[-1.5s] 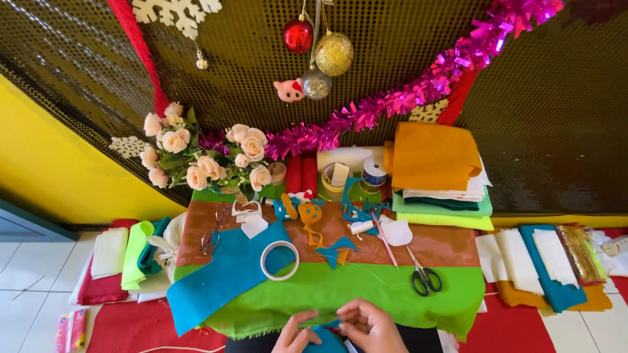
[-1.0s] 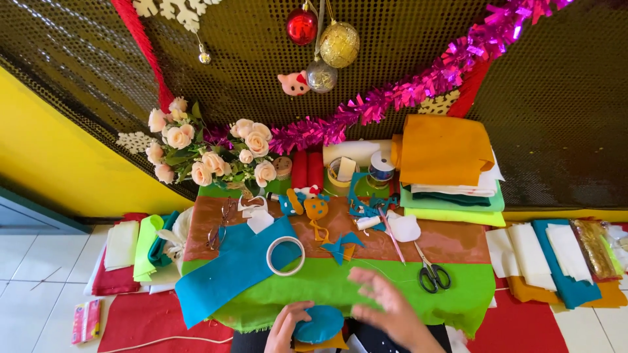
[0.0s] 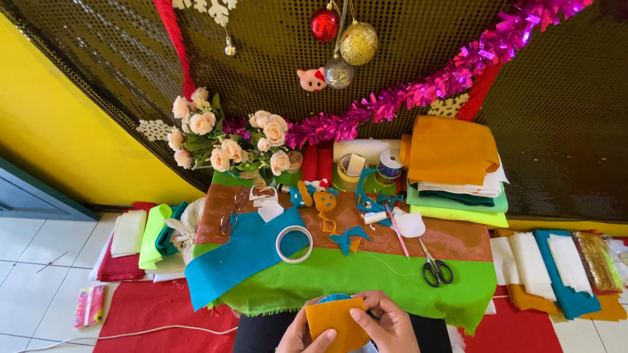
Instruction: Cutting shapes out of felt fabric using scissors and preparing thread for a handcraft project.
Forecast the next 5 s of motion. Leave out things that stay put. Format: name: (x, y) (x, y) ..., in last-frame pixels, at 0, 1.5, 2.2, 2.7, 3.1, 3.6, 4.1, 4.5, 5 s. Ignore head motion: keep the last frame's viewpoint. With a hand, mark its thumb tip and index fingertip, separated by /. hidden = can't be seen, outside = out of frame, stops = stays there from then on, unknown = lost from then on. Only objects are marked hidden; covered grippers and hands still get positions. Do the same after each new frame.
round blue stuffed felt piece: (335, 298) hidden (334, 267) stops
small orange felt square: (337, 325) (334, 271) (331, 254) (346, 278) (330, 315) (318, 328) stops
black-handled scissors: (435, 267) (434, 263) (457, 273) (406, 288) (376, 312) (354, 341) stops
left hand: (331, 333)/(328, 302) (334, 276)/(318, 259) (323, 261)/(318, 258) (332, 286)/(323, 276) (337, 322)/(336, 305) (325, 323)/(321, 324) stops
right hand: (356, 317)/(363, 315) (432, 278)/(445, 273) (459, 285)/(470, 283) (384, 296)/(389, 276) (355, 325)/(370, 305) (356, 350)/(358, 349) outside/(361, 349) stops

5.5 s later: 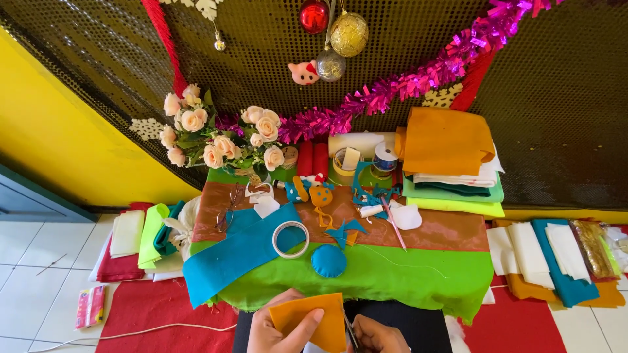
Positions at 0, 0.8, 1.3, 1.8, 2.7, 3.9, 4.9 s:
small orange felt square: (312, 320) (307, 326) (302, 326) (305, 328) (315, 334) (310, 333) (312, 318)
left hand: (319, 315)/(313, 316) (314, 320)/(312, 319) (308, 323)/(292, 306) (321, 322)/(315, 322) (329, 326)/(324, 325) (327, 329)/(324, 330) (307, 331)/(324, 289)
right hand: (350, 345)/(362, 347) (353, 352)/(363, 350) (363, 349)/outside outside (365, 349)/outside outside (370, 352)/outside

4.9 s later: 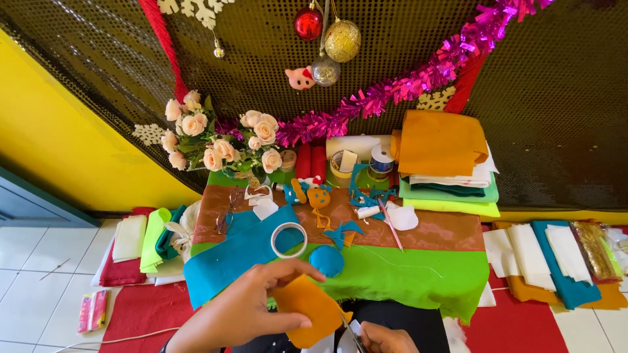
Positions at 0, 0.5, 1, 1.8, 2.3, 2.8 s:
small orange felt square: (307, 311) (302, 301) (300, 291) (299, 299) (303, 305) (305, 308)
left hand: (302, 323)/(319, 283) (292, 301)/(284, 268) (289, 305)/(292, 293) (316, 321)/(305, 288) (319, 327)/(310, 292) (320, 329)/(314, 295)
right hand: (368, 350)/(374, 352) (361, 341)/(367, 347) (360, 341)/(363, 345) (351, 348)/(353, 345) (345, 351)/(348, 348) (349, 352)/(355, 349)

